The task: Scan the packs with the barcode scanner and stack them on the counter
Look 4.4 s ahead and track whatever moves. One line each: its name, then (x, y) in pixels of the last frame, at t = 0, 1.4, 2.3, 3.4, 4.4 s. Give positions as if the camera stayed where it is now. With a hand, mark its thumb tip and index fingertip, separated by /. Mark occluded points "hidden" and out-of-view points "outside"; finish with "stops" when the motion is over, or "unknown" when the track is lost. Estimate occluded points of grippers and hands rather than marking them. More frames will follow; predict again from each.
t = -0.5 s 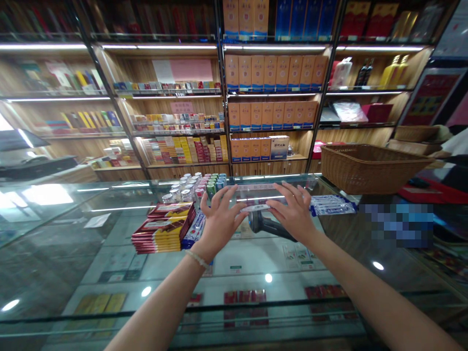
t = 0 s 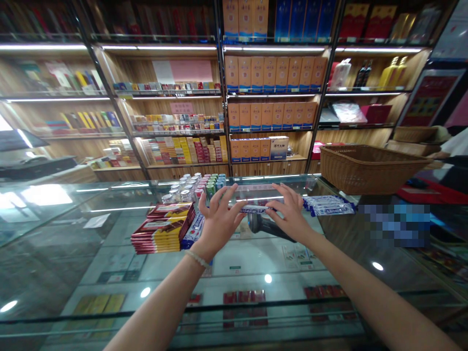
blue and white candy stick pack: (254, 209) (258, 201) (310, 192) (334, 195) (332, 203)
left hand: (243, 212)/(244, 204) (238, 208)/(238, 200) (288, 199)/(288, 195) (316, 207)/(316, 203) (318, 209)/(318, 207)
right hand: (268, 209)/(266, 210) (274, 201)/(274, 195) (329, 194)/(327, 188) (350, 206)/(349, 201) (351, 208)/(346, 203)

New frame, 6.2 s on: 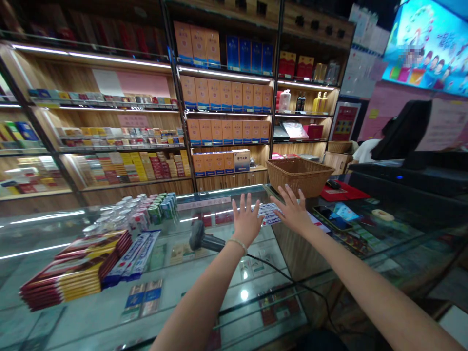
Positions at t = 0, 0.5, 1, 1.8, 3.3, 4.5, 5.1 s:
blue and white candy stick pack: hidden hidden hidden hidden (133, 258) (141, 249) (159, 231)
left hand: (263, 215)/(259, 201) (237, 212)/(233, 196) (198, 211)/(197, 195) (157, 229)/(161, 217) (119, 283)/(120, 268) (126, 284)/(130, 268) (145, 245)/(143, 249)
right hand: (274, 209)/(271, 198) (253, 209)/(252, 194) (222, 208)/(221, 192) (211, 218)/(211, 207) (152, 244)/(144, 240) (156, 236)/(153, 236) (184, 219)/(183, 216)

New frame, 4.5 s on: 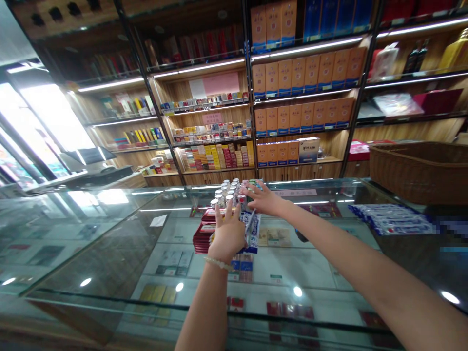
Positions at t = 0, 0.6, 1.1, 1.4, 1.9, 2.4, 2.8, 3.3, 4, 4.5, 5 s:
blue and white candy stick pack: (250, 218) (268, 205) (291, 208) (298, 209) (307, 205) (303, 204) (304, 204) (303, 206) (304, 208) (285, 196) (284, 197)
left hand: (243, 243)/(243, 231) (256, 216)/(254, 218) (274, 212)/(272, 213) (279, 213)/(276, 215) (292, 212)/(292, 202) (289, 209)/(288, 203) (288, 209)/(287, 203) (288, 207)/(287, 209) (294, 213)/(293, 205) (272, 204)/(271, 197) (271, 205)/(270, 197)
right hand: (254, 209)/(253, 209) (283, 198)/(281, 195) (310, 202)/(311, 203) (315, 206)/(315, 207) (319, 201)/(317, 206) (316, 203)/(314, 201) (314, 209)/(314, 201) (316, 204)/(316, 207) (313, 204)/(315, 210) (301, 240)/(310, 209) (308, 240)/(309, 227)

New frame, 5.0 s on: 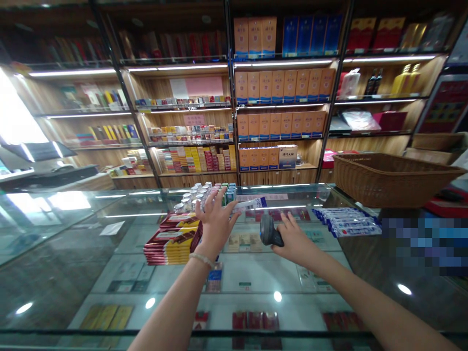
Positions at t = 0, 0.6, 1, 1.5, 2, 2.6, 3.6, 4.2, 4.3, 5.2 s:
blue and white candy stick pack: (249, 204) (243, 203) (243, 203) (243, 202) (243, 202) (244, 202) (251, 206) (266, 214) stops
dark gray handheld barcode scanner: (276, 236) (283, 222) (275, 235) (275, 232) (273, 229) (273, 231) (283, 234) stops
left hand: (238, 212)/(237, 204) (232, 210)/(232, 203) (232, 210)/(232, 203) (232, 210)/(232, 202) (232, 209)/(231, 202) (234, 211)/(233, 204) (240, 213)/(240, 206) (255, 221)/(255, 212) stops
right hand: (273, 248)/(276, 234) (272, 228)/(270, 222) (264, 249)/(264, 228) (265, 246)/(265, 222) (274, 240)/(271, 225) (275, 239)/(271, 225) (275, 221)/(278, 209) (280, 215)/(279, 210) stops

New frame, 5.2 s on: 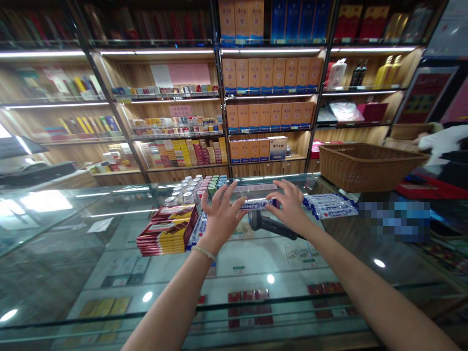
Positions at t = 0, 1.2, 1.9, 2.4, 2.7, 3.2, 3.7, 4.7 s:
blue and white candy stick pack: (255, 204) (297, 201) (341, 198) (336, 201) (337, 202) (337, 204) (338, 206) (338, 209)
left hand: (246, 209)/(245, 202) (286, 209)/(285, 199) (326, 204)/(326, 195) (328, 210)/(326, 203) (329, 212)/(327, 204) (329, 212)/(328, 202) (330, 213)/(327, 202) (334, 211)/(327, 189)
right hand: (267, 203)/(267, 200) (309, 204)/(308, 196) (349, 200)/(346, 191) (348, 208)/(345, 202) (347, 210)/(345, 203) (350, 210)/(345, 203) (351, 209)/(346, 203) (343, 208)/(339, 192)

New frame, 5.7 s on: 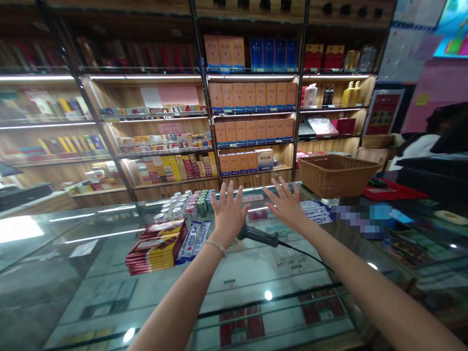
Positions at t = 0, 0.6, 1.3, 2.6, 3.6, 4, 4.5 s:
blue and white candy stick pack: hidden hidden hidden (207, 239) (212, 236) (216, 228) (231, 213)
left hand: (247, 205)/(242, 187) (213, 215)/(207, 200) (200, 232)/(196, 220) (202, 253)/(200, 250) (205, 254)/(201, 247) (205, 246)/(205, 244) (214, 226)/(216, 222)
right hand: (266, 203)/(263, 189) (245, 207)/(243, 194) (245, 214)/(242, 201) (212, 231)/(203, 229) (218, 223)/(217, 222) (226, 215)/(224, 214) (246, 208)/(245, 203)

